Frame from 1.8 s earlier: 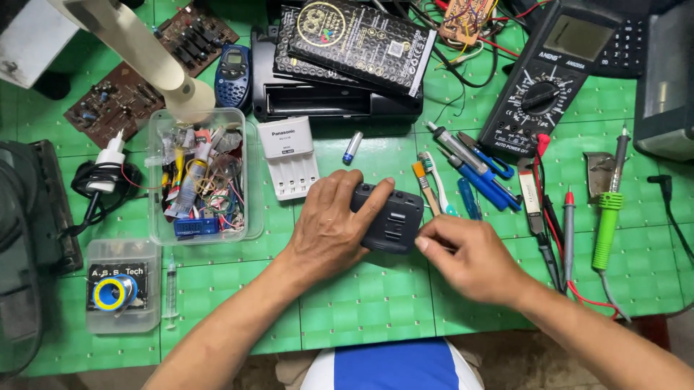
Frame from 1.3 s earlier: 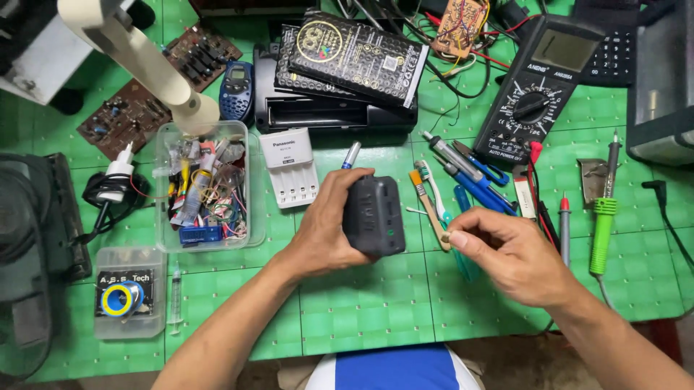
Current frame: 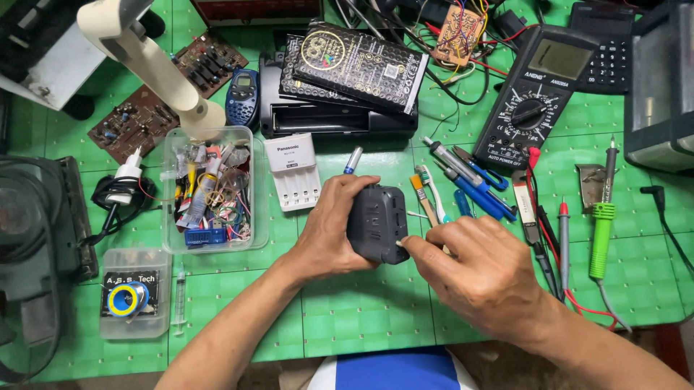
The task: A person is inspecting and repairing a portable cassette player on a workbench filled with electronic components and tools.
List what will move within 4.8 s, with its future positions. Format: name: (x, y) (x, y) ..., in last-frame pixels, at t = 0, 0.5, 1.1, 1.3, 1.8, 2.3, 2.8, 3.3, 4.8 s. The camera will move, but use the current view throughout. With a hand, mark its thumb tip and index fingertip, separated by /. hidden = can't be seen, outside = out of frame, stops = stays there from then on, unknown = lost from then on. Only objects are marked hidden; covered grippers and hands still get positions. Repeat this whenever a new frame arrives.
dark grey portable cassette player: (377, 223) (376, 217) (379, 221) (385, 224) (388, 228) (387, 228) (388, 226) (383, 218) (375, 209)
white cotton swab: (410, 246) (429, 237) (418, 239) (426, 251) (423, 257) (436, 255) (434, 252) (413, 236) (422, 229)
left hand: (387, 254)/(378, 179) (362, 227)/(374, 174) (373, 243)/(376, 177) (359, 232)/(387, 191) (359, 216)/(389, 198) (360, 228)/(390, 194) (368, 239)/(390, 188) (406, 254)/(362, 180) (375, 223)/(362, 193)
right hand: (422, 240)/(409, 244) (418, 234)/(420, 241) (421, 245)/(420, 238) (422, 244)/(423, 255) (419, 248)/(423, 265) (421, 250)/(421, 256) (430, 247)/(431, 259) (409, 236)/(404, 242) (406, 217)/(405, 221)

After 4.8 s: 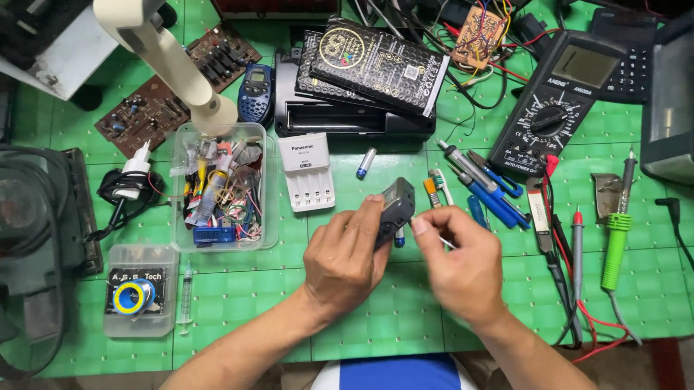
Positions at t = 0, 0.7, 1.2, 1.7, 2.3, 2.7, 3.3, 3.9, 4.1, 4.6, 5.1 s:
dark grey portable cassette player: (390, 213) (387, 210) (386, 205) (381, 217) (373, 209) (368, 207) (363, 197) (370, 199) (373, 200) (371, 200) (368, 197)
white cotton swab: (436, 235) (433, 235) (417, 223) (453, 208) (411, 245) (367, 263) (372, 261) (382, 266) (383, 269) hidden hidden
left hand: (390, 228)/(377, 197) (383, 226)/(377, 193) (385, 222)/(377, 189) (379, 211)/(363, 189) (369, 200)/(364, 183) (367, 198)/(359, 188) (365, 201)/(343, 179) (373, 209)/(353, 184) stops
right hand: (420, 223)/(418, 226) (420, 217)/(411, 220) (417, 216)/(410, 227) (444, 200)/(443, 196) (409, 247)/(406, 238) (369, 259)/(369, 261) (368, 259)/(370, 265) (369, 261)/(387, 278) (371, 262)/(379, 276) (371, 262)/(381, 278) (366, 259)/(378, 275)

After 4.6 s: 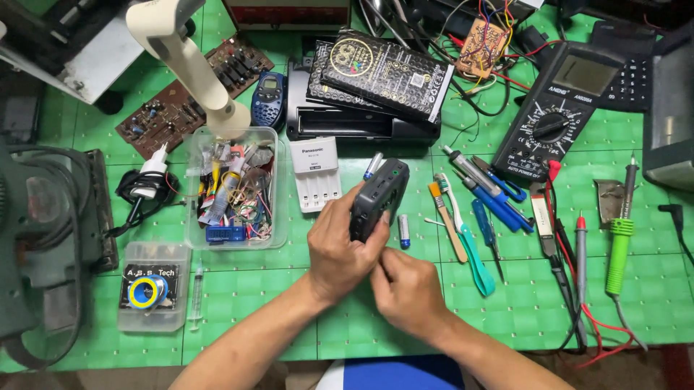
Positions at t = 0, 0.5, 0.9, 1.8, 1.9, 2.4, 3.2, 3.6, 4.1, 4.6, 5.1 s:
dark grey portable cassette player: (378, 202) (375, 198) (377, 199) (373, 208) (376, 213) (368, 201) (372, 212) (371, 215) (374, 214) (375, 213) (374, 205)
white cotton swab: hidden hidden hidden (409, 202) (413, 190) (434, 207) (423, 214) (407, 214) (415, 206) (412, 211) (434, 208)
left hand: (382, 213)/(363, 186) (379, 209)/(359, 184) (382, 213)/(360, 188) (371, 198)/(361, 193) (376, 203)/(363, 197) (354, 194)/(330, 160) (376, 205)/(348, 160) (380, 209)/(345, 162) (383, 212)/(349, 160) (394, 214)/(347, 157) (396, 217)/(338, 154)
right hand: (378, 263)/(388, 279) (372, 259)/(384, 276) (371, 252)/(366, 264) (409, 201)/(409, 201) (414, 187)/(413, 189) (424, 203)/(422, 202) (418, 212)/(419, 210) (415, 217)/(406, 216) (424, 205)/(417, 202) (420, 209)/(418, 210) (434, 207)/(431, 206)

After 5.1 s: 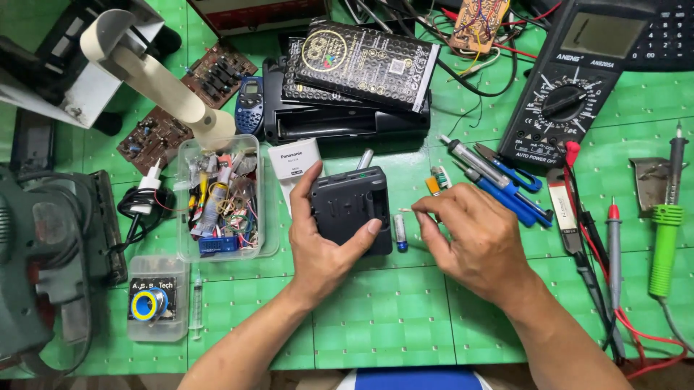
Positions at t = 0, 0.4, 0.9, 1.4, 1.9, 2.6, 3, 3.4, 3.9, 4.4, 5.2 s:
dark grey portable cassette player: (351, 211) (352, 213) (354, 217) (355, 219) (355, 220) (369, 228) (371, 220) (372, 212) (362, 200) (376, 213) (373, 212)
white cotton swab: (418, 211) (391, 221) (391, 223) (391, 224) (398, 222) (422, 194) (425, 194) (438, 190) (432, 193) (418, 224) (409, 213)
left hand: (377, 223)/(309, 159) (378, 224)/(314, 164) (383, 224)/(320, 166) (385, 224)/(325, 168) (379, 217)/(329, 168) (387, 231)/(341, 166) (356, 204)/(346, 170) (353, 194)/(344, 181) (339, 186)/(332, 168) (371, 225)/(359, 202) (361, 223)/(358, 199)
right hand: (417, 209)/(413, 209) (401, 219)/(396, 225) (402, 218)/(399, 225) (395, 218)/(401, 225) (404, 220)/(401, 218) (427, 193)/(421, 192) (426, 191)/(418, 191) (435, 186)/(429, 188) (440, 197)/(430, 181) (425, 223)/(424, 217) (414, 211)/(412, 207)

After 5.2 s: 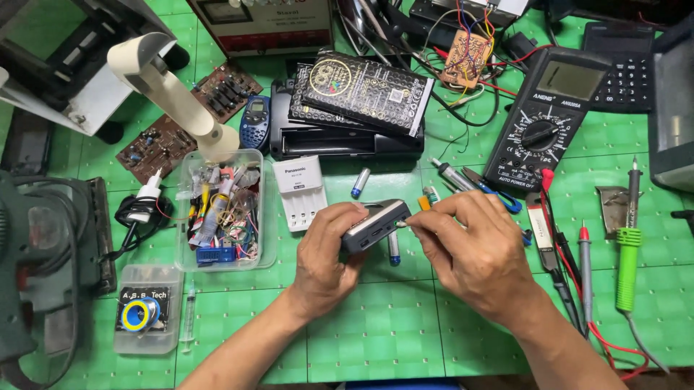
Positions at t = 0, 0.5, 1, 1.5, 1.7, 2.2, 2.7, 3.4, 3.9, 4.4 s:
dark grey portable cassette player: (374, 225) (379, 229) (379, 233) (378, 235) (374, 234) (374, 235) (372, 235) (381, 239) stops
white cotton swab: (409, 225) (409, 230) (417, 235) (423, 238) (425, 239) hidden hidden (420, 238) (437, 243) (419, 238)
left hand: (361, 235)/(362, 212) (354, 240)/(372, 217) (374, 241)/(382, 223) (365, 241)/(386, 226) (377, 244)/(393, 235) (382, 241)/(393, 234) (382, 244)/(390, 235) (371, 241)/(391, 226) (384, 243)/(397, 237) (378, 245)/(393, 229)
right hand: (414, 224)/(412, 220) (415, 220)/(421, 231) (422, 229)/(425, 233) (415, 242)/(420, 239) (416, 235)/(424, 250) (415, 236)/(429, 251) (415, 238)/(426, 251) (428, 236)/(424, 232) (428, 240)/(430, 252) (436, 242)/(427, 235)

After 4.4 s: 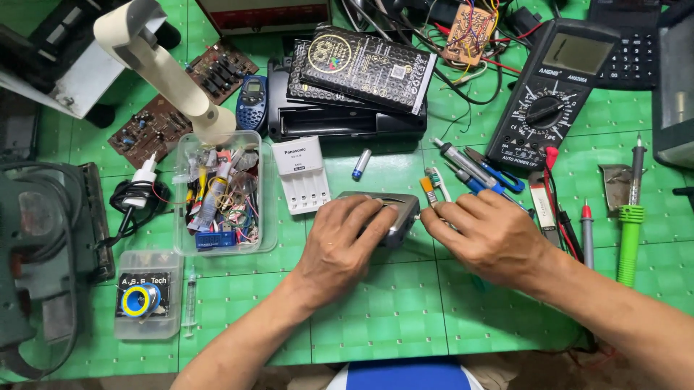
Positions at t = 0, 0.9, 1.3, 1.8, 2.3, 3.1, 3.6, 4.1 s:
white cotton swab: (422, 218) (422, 223) hidden hidden hidden hidden hidden (434, 226)
right hand: (439, 222)/(430, 215) (423, 227)/(432, 230) (425, 229)/(427, 227) (427, 234)/(425, 228) (423, 229)/(425, 228) (430, 221)/(428, 215) (427, 227)/(430, 220) (424, 222)/(425, 231)

